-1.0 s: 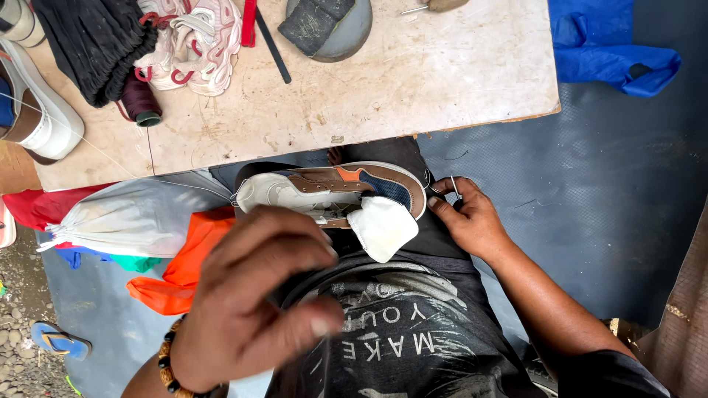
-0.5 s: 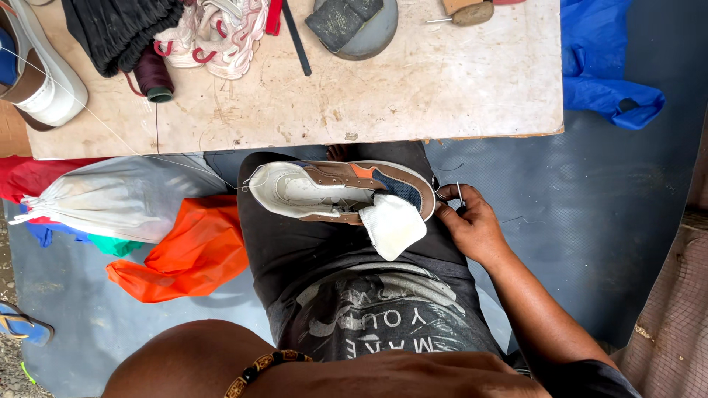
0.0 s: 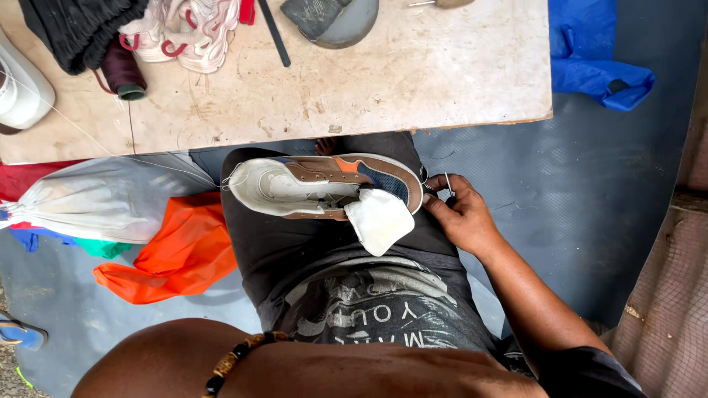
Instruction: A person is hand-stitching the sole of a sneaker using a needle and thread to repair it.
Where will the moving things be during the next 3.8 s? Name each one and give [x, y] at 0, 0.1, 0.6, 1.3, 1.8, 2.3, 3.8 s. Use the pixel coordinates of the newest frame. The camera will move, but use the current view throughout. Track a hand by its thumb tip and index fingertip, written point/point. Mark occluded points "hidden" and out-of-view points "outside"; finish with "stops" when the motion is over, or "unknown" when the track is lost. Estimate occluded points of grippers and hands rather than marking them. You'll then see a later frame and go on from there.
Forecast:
left hand: outside/[524, 375] [481, 335]/[470, 269] [408, 213]/[408, 169] [408, 219]/[410, 178] [413, 212]/[411, 177] [415, 208]/[412, 177] [381, 193]/[386, 160]
right hand: [422, 196]/[427, 182] [425, 196]/[427, 181] [452, 206]/[434, 199] [446, 212]/[430, 190] [449, 214]/[433, 195] [452, 209]/[432, 195] [440, 193]/[426, 190]

